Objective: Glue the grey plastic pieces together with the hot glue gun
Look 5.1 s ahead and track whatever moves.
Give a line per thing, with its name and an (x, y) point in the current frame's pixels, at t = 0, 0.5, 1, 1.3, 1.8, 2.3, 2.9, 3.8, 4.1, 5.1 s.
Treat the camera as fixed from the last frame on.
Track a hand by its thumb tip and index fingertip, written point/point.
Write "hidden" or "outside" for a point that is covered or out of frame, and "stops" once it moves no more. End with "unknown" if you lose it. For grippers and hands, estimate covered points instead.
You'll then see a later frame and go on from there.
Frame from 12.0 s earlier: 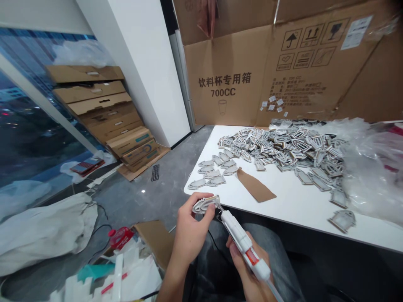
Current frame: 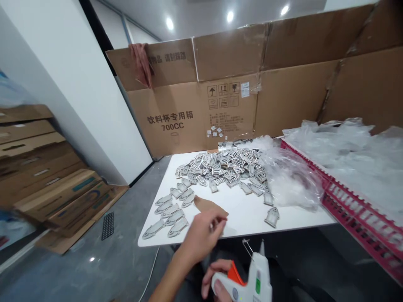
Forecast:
white hot glue gun: hidden hidden hidden (189, 228) (189, 244) (178, 255) (176, 257) (179, 256) (180, 257) (184, 258)
grey arch-shaped plastic piece: (272, 217) (258, 228) (147, 251) (134, 253) (141, 237) (132, 242) (136, 241) (140, 238) stops
left hand: (225, 225)/(228, 227) (265, 242)/(261, 236) (160, 243)/(160, 242) (148, 246)/(144, 246) (150, 235)/(145, 231) (143, 238)/(137, 237) (147, 238)/(142, 237) (150, 238)/(145, 238) stops

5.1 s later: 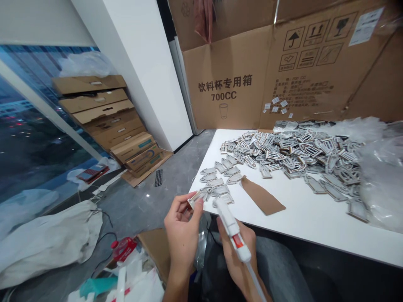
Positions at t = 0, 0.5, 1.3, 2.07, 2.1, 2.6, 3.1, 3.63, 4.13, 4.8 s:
white hot glue gun: (232, 228) (244, 217) (228, 225) hidden hidden hidden hidden (222, 227) (221, 227) (289, 220)
grey arch-shaped plastic piece: (198, 198) (189, 198) (186, 203) (189, 202) (189, 202) (190, 201) (190, 202) (190, 201) (191, 202) (182, 198)
left hand: (202, 199)/(196, 195) (194, 196)/(193, 186) (195, 198)/(190, 195) (196, 197)/(191, 193) (196, 198)/(191, 194) (197, 198)/(191, 193) (197, 197)/(191, 193) (197, 198)/(191, 193) (198, 197)/(191, 192) (190, 194)/(184, 189)
right hand: (221, 220)/(222, 233) (224, 218)/(226, 215) (219, 225)/(216, 230) unknown

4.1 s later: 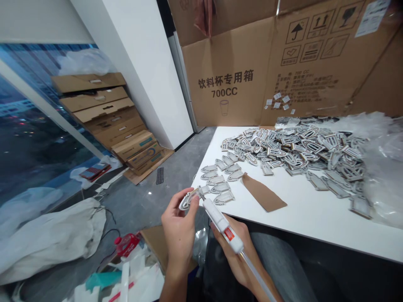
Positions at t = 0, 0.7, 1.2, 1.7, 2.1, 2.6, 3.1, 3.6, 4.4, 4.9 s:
white hot glue gun: (222, 224) (290, 217) (276, 209) (277, 207) (301, 215) (341, 227) (338, 231) (248, 206) (236, 217) (236, 216)
grey arch-shaped plastic piece: (191, 199) (182, 195) (200, 201) (212, 197) (213, 196) (213, 196) (213, 196) hidden hidden hidden
grey arch-shaped plastic piece: (316, 181) (316, 181) (316, 181) (316, 181) (316, 181) (309, 192) (305, 188) (207, 182) (204, 191) (205, 190)
left hand: (198, 194)/(192, 190) (190, 191)/(184, 186) (205, 200)/(202, 197) (213, 199)/(212, 195) (247, 181)/(250, 180) (310, 196)/(309, 195) (299, 188)/(307, 184) (211, 183)/(206, 181) (210, 191)/(207, 189) (211, 192)/(208, 188)
right hand: (212, 227)/(216, 238) (265, 209)/(268, 210) (254, 206)/(256, 206) (257, 204)/(256, 205) (280, 207)/(275, 206) (306, 211)/(301, 210) (300, 214)/(299, 213) (234, 211)/(229, 210) (224, 216)/(217, 216) (223, 217)/(216, 207)

